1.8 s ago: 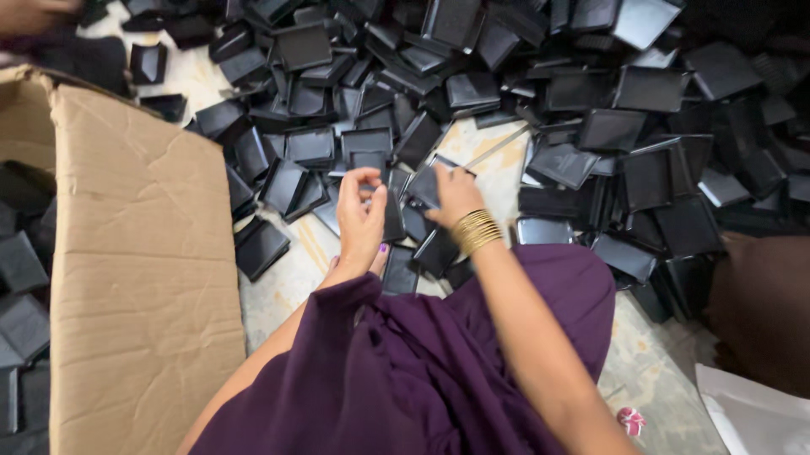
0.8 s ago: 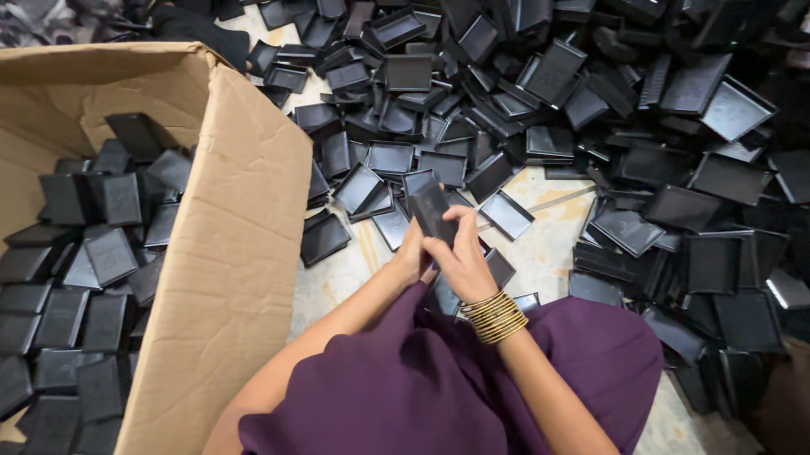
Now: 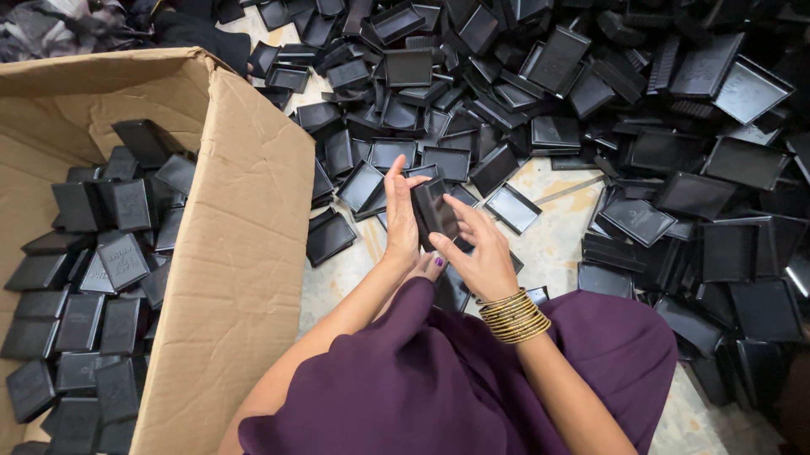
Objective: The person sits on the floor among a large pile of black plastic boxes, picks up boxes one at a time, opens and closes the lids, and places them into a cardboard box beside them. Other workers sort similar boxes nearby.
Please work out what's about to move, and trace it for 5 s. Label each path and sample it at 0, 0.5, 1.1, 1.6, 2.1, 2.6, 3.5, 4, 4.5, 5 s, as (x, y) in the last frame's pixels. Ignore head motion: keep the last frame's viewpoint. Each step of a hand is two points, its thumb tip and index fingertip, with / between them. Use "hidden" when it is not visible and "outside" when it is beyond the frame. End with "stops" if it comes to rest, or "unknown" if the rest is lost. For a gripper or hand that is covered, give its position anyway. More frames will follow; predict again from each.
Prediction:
black plastic box lid: (435, 212) (434, 213) (431, 230) (402, 352) hidden hidden hidden hidden hidden hidden
black plastic box tray: hidden hidden hidden hidden hidden hidden hidden (510, 234) (434, 208) (410, 217)
left hand: (397, 181)/(405, 159) (395, 180)/(418, 164) (403, 205)/(403, 206) (416, 222)/(430, 232) (464, 254)/(459, 264) (442, 273)/(441, 276) (382, 211)/(355, 210) (405, 176)/(392, 169) (446, 213)/(432, 179) (380, 192)/(406, 178)
right hand: (433, 238)/(448, 197) (428, 248)/(451, 199) (428, 251)/(436, 225) (445, 364)/(398, 329) (192, 224)/(184, 142) (566, 29)/(604, 5) (547, 108)/(572, 71) (513, 208)/(521, 209) (447, 248)/(440, 232) (474, 182)/(490, 171)

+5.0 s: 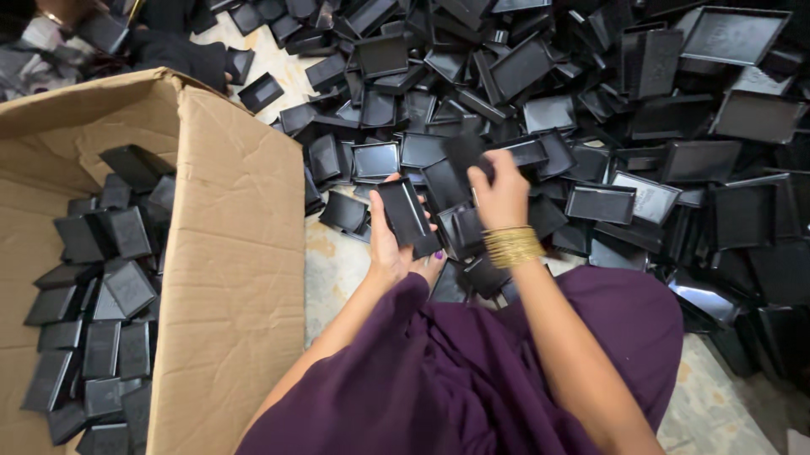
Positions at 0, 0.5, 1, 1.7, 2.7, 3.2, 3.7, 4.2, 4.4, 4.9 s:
black plastic box tray: (405, 212) (403, 215) (408, 220) (413, 237) hidden hidden hidden hidden hidden hidden
black plastic box lid: (467, 158) (426, 212) (421, 217) (421, 209) (90, 210) hidden hidden hidden hidden hidden
black plastic box tray: (521, 153) (521, 153) (521, 153) (521, 153) (527, 154) (379, 203) (378, 218) (404, 215) (402, 219) hidden
black plastic box lid: hidden hidden hidden hidden (418, 232) (421, 231) (422, 195) (439, 204) (418, 211) (422, 216)
left hand: (371, 190)/(397, 172) (380, 190)/(403, 170) (390, 192)/(414, 173) (396, 192)/(410, 180) (128, 239)/(154, 188) (350, 180)/(387, 183) (366, 190)/(366, 181) (375, 189)/(403, 170) (380, 188)/(403, 166) (397, 184)/(404, 192)
right hand: (469, 168)/(484, 154) (423, 240)/(440, 192) (418, 241)/(433, 185) (427, 233)/(439, 182) (506, 182)/(507, 154) (414, 249)/(421, 214) (442, 201)/(435, 180) (426, 228)/(440, 181) (418, 237)/(431, 190) (418, 247)/(434, 187)

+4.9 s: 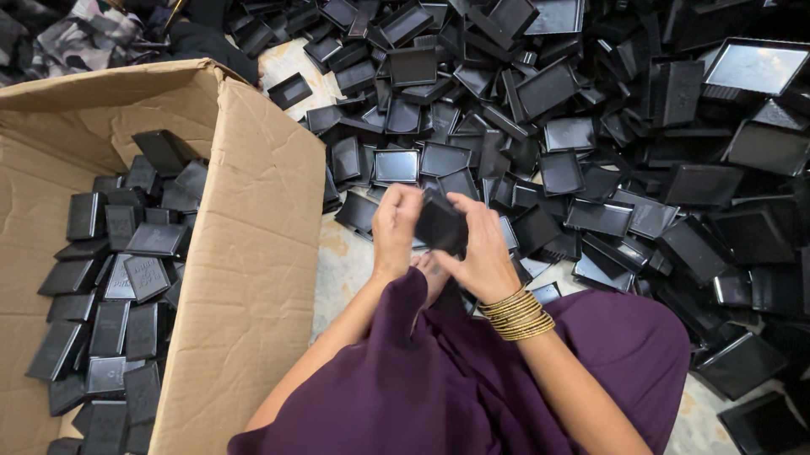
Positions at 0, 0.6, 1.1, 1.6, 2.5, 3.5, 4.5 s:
black plastic box lid: (438, 224) (423, 236) (119, 200) hidden hidden hidden hidden
black plastic box tray: hidden hidden (472, 242) (398, 219) (408, 225) hidden hidden
black plastic box lid: hidden hidden hidden hidden (424, 255) (420, 231) (426, 238)
left hand: (419, 190)/(423, 198) (408, 208)/(392, 230) (162, 221)/(194, 179) (399, 193)/(390, 177) (389, 200)/(408, 193) (390, 202)/(411, 180) (416, 224)/(411, 229)
right hand: (433, 253)/(455, 196) (429, 254)/(434, 229) (497, 253)/(484, 212) (432, 240)/(427, 221) (418, 289)/(432, 208) (414, 252)/(435, 204) (437, 250)/(442, 230)

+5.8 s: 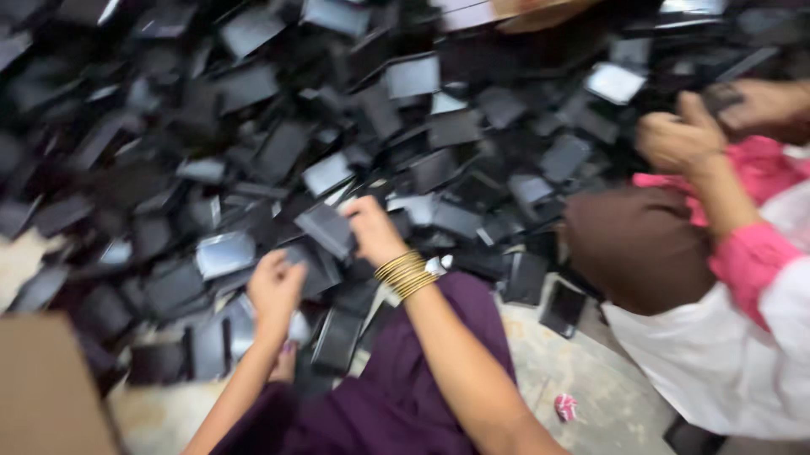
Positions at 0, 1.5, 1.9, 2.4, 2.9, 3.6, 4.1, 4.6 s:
black plastic box lid: (328, 230) (244, 295) (234, 310) (94, 324) hidden hidden hidden hidden
black plastic box tray: hidden hidden hidden hidden (366, 109) (246, 300) (275, 301) (257, 302)
black plastic box lid: hidden hidden hidden hidden hidden (335, 180) (351, 208) (260, 292)
left hand: (302, 263)/(287, 250) (209, 286)/(228, 281) (214, 290)/(214, 312) (89, 358)/(97, 351) (49, 377)/(44, 352) (211, 284)/(221, 257) (223, 280)/(255, 254) (214, 284)/(229, 249)
right hand: (354, 221)/(345, 214) (251, 336)/(237, 277) (261, 318)/(260, 290) (299, 259)/(298, 237) (359, 137)/(373, 98) (316, 242)/(314, 247) (380, 225)/(377, 199) (267, 311)/(271, 250)

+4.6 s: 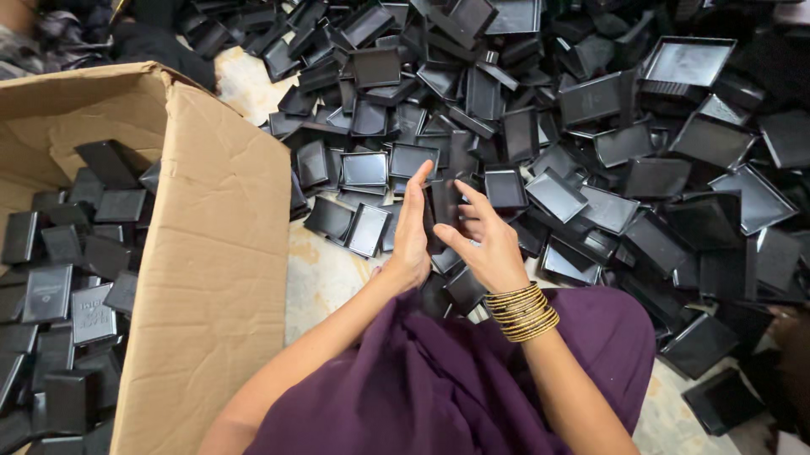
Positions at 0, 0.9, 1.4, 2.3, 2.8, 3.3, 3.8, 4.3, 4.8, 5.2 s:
black plastic box tray: (429, 220) (421, 208) (421, 197) hidden hidden hidden hidden hidden hidden hidden
black plastic box lid: (443, 212) (437, 212) (446, 214) (400, 208) hidden hidden hidden hidden hidden hidden
black plastic box tray: hidden hidden hidden hidden hidden (439, 210) (414, 210) (422, 224) hidden hidden
black plastic box lid: hidden hidden hidden hidden hidden (551, 192) (443, 207) (434, 219) (436, 216) (420, 226)
left hand: (410, 186)/(428, 164) (401, 187)/(412, 155) (428, 190)/(428, 172) (359, 198)/(357, 198) (336, 181)/(339, 150) (409, 173)/(444, 164) (441, 198)/(437, 185) (401, 188)/(428, 173) (404, 186)/(425, 176) (399, 180)/(387, 203)
right hand: (437, 232)/(462, 182) (432, 239)/(454, 182) (437, 242)/(456, 184) (446, 234)/(451, 211) (466, 207)/(473, 202) (535, 207)/(549, 201) (450, 227)/(465, 186) (433, 242)/(451, 192) (430, 244)/(453, 192) (425, 250)/(432, 227)

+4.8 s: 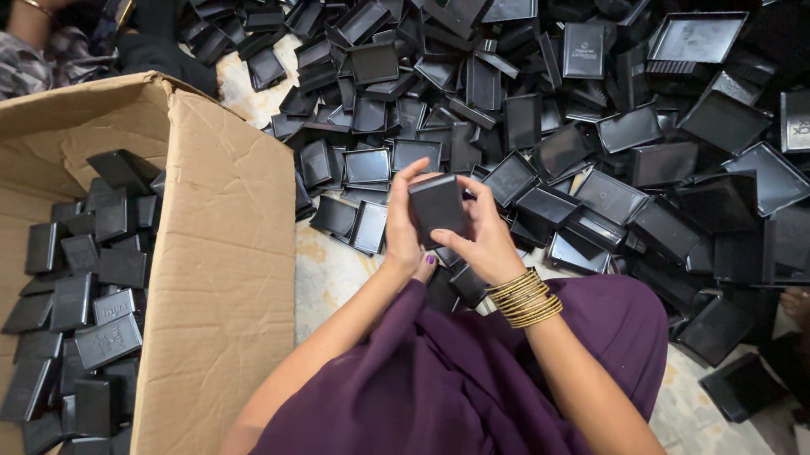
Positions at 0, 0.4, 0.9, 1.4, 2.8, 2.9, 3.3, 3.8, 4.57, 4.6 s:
black plastic box lid: (438, 210) (423, 221) (208, 176) hidden hidden hidden hidden hidden hidden hidden
black plastic box lid: hidden hidden hidden hidden (481, 216) (472, 204) (454, 191) (430, 209) (432, 201) (434, 201)
black plastic box tray: hidden hidden hidden hidden (470, 249) (466, 245) (426, 211) (417, 214) (419, 207) (421, 206)
left hand: (404, 181)/(425, 170) (399, 175)/(389, 199) (172, 208)/(175, 184) (401, 185)/(400, 177) (465, 242)/(453, 214) (459, 228)/(451, 213) (401, 184)/(426, 174) (393, 183)/(414, 163) (396, 188)/(416, 166) (406, 187)/(423, 173)
right hand: (433, 238)/(454, 185) (429, 244)/(435, 221) (482, 182)/(499, 158) (552, 141)/(563, 144) (490, 217)/(495, 194) (483, 231)/(490, 202) (458, 221)/(477, 201) (427, 234)/(444, 187) (430, 240)/(447, 188) (433, 239)/(450, 188)

